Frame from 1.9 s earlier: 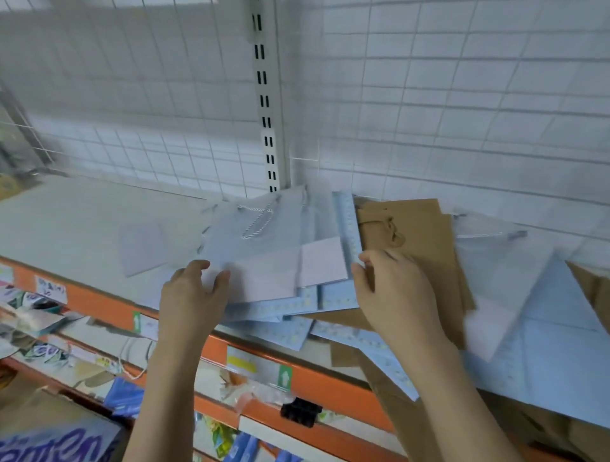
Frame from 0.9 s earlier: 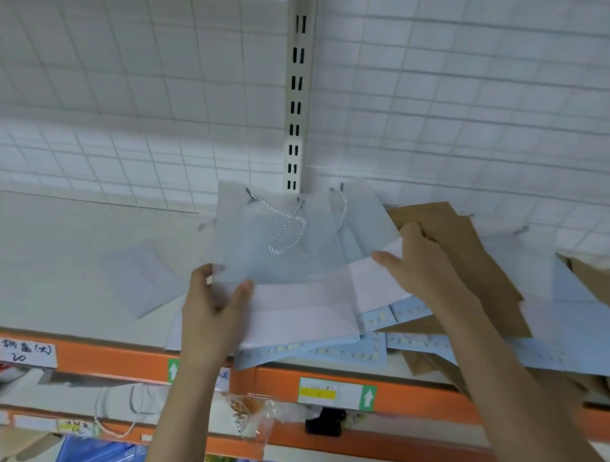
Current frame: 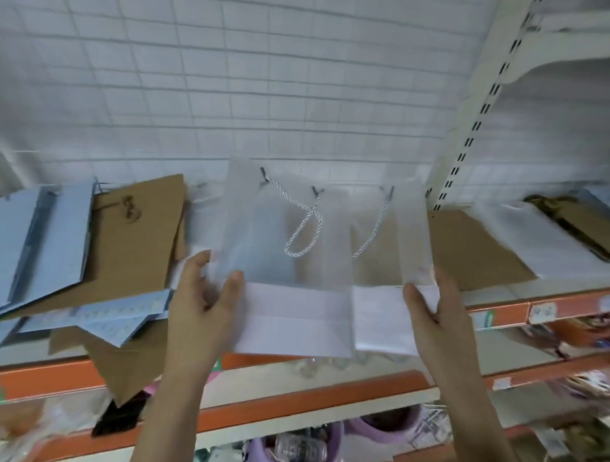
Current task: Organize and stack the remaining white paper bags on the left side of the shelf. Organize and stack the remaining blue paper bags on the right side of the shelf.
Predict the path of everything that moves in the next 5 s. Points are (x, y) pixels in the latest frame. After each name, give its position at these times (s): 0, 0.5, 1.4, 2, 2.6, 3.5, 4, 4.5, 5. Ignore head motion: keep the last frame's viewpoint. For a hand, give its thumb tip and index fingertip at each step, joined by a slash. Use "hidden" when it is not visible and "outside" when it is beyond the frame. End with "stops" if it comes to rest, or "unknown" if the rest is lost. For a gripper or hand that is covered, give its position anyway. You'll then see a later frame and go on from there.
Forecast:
translucent white gift bag: (284, 262) (326, 229) (523, 227) (525, 219) (585, 228) (581, 234) hidden hidden hidden
translucent white gift bag: (381, 267) (411, 232) (550, 230) (526, 242) (574, 243) hidden hidden hidden hidden
left hand: (244, 270)/(227, 251) (281, 238)/(271, 225) (468, 238)/(464, 224) (471, 226)/(458, 213) (529, 236)/(509, 230) (411, 277)/(408, 279) (132, 381)/(129, 372) outside outside
right hand: (406, 284)/(418, 260) (441, 249)/(447, 233) (593, 233)/(589, 222) (562, 244)/(568, 247) (586, 239)/(577, 243) (476, 248)/(471, 246) (265, 272)/(259, 257) (92, 248)/(96, 242) (66, 255)/(76, 254)

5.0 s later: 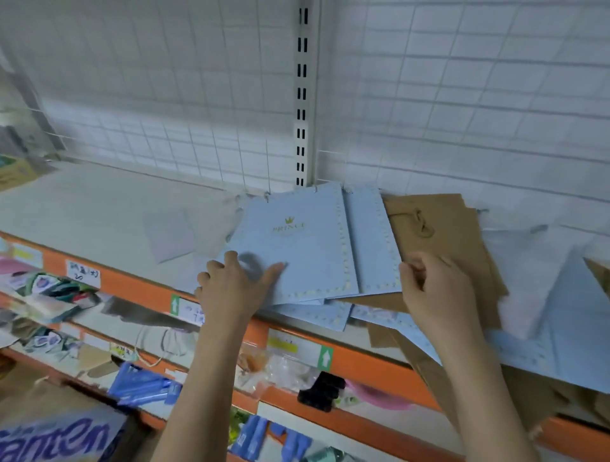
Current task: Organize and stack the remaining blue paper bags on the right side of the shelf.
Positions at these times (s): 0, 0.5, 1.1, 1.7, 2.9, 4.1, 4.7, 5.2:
light blue Prince paper bag: (294, 248) (290, 260) (291, 267) (346, 270) (423, 229) outside outside outside
light blue Prince paper bag: (370, 243) (370, 243) (377, 247) (459, 246) outside outside outside outside
left hand: (281, 263)/(232, 255) (258, 271)/(226, 264) (232, 266)/(222, 250) (301, 271)/(288, 262) (406, 236)/(384, 226) outside outside outside
right hand: (405, 262)/(403, 261) (388, 256)/(399, 267) (353, 252)/(389, 258) (506, 264)/(524, 267) outside outside outside outside

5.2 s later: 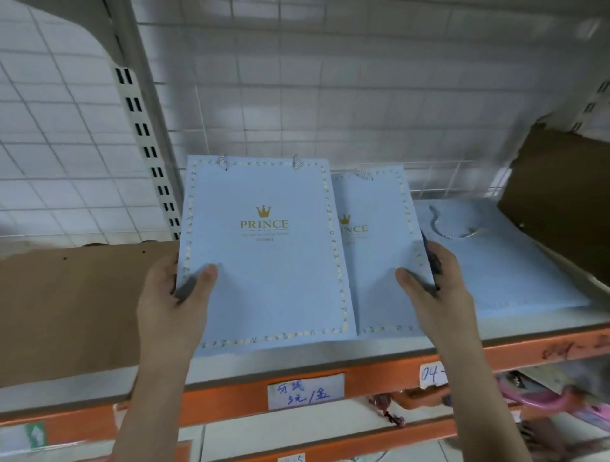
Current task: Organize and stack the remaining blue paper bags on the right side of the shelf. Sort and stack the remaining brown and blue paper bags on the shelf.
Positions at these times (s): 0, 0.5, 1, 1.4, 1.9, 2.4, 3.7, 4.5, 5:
light blue Prince paper bag: (265, 253) (361, 241) (377, 253) (434, 252) (433, 240) stops
light blue Prince paper bag: (374, 252) (501, 240) (506, 251) (547, 247) hidden hidden hidden hidden hidden
left hand: (210, 266)/(202, 255) (376, 251)/(361, 232) (424, 265)/(407, 249) (465, 250)/(455, 232) (441, 253)/(416, 250) (69, 423)/(50, 409) outside outside outside
right hand: (402, 270)/(423, 240) (551, 243)/(555, 220) (539, 258)/(543, 247) (567, 250)/(555, 247) (507, 244)/(503, 233) (258, 306)/(258, 284) outside outside outside

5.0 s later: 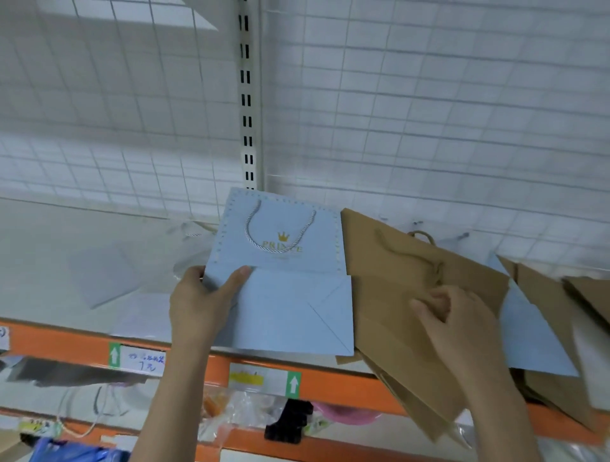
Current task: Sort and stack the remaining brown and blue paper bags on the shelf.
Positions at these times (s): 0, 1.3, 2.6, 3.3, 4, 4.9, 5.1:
light blue Prince paper bag: (281, 274) (547, 306) outside outside outside outside outside
brown paper bag with knotted handle: (415, 300) outside outside (606, 324) stops
left hand: (246, 265)/(219, 270) (529, 299)/(489, 298) outside outside outside outside outside
right hand: (412, 299)/(432, 290) outside outside outside outside outside outside

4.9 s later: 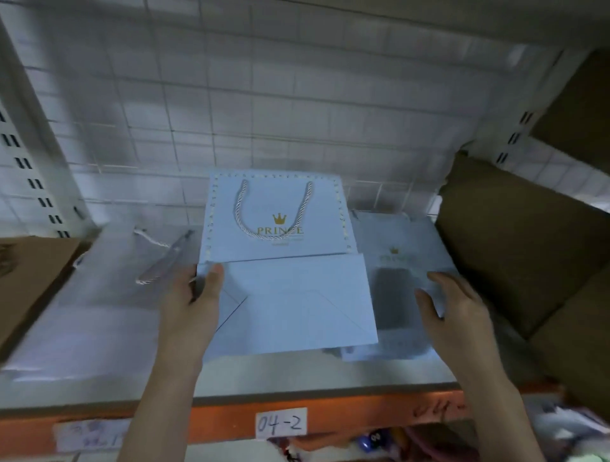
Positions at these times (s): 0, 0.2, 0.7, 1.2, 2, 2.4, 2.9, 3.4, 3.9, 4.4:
light blue Prince paper bag: (284, 259) (364, 272) (397, 283) (406, 278) hidden hidden hidden hidden hidden hidden
left hand: (218, 261)/(221, 275) (310, 271)/(307, 279) (353, 289)/(336, 271) (308, 282)/(294, 273) outside outside outside outside outside outside
right hand: (421, 298)/(428, 277) (471, 293)/(468, 276) (473, 293)/(460, 280) (405, 292)/(406, 277) outside outside outside outside outside outside

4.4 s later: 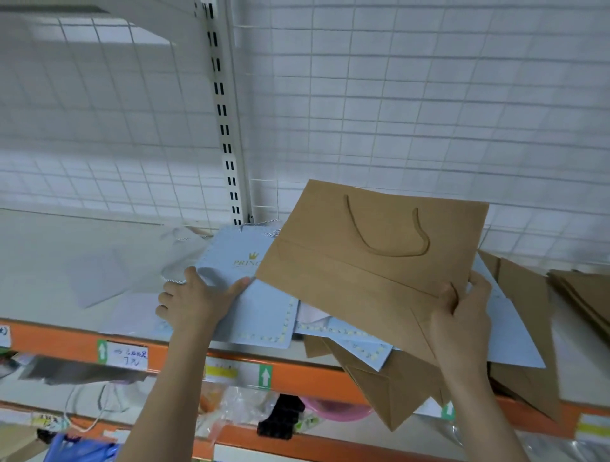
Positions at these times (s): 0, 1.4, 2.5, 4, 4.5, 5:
brown paper bag with rope handle: (376, 267) outside outside outside stops
light blue Prince paper bag: (243, 286) (557, 318) (516, 286) outside outside outside
left hand: (250, 276)/(189, 273) (500, 290)/(503, 327) (469, 273)/(463, 300) outside outside outside
right hand: (449, 285)/(460, 267) outside outside outside outside outside

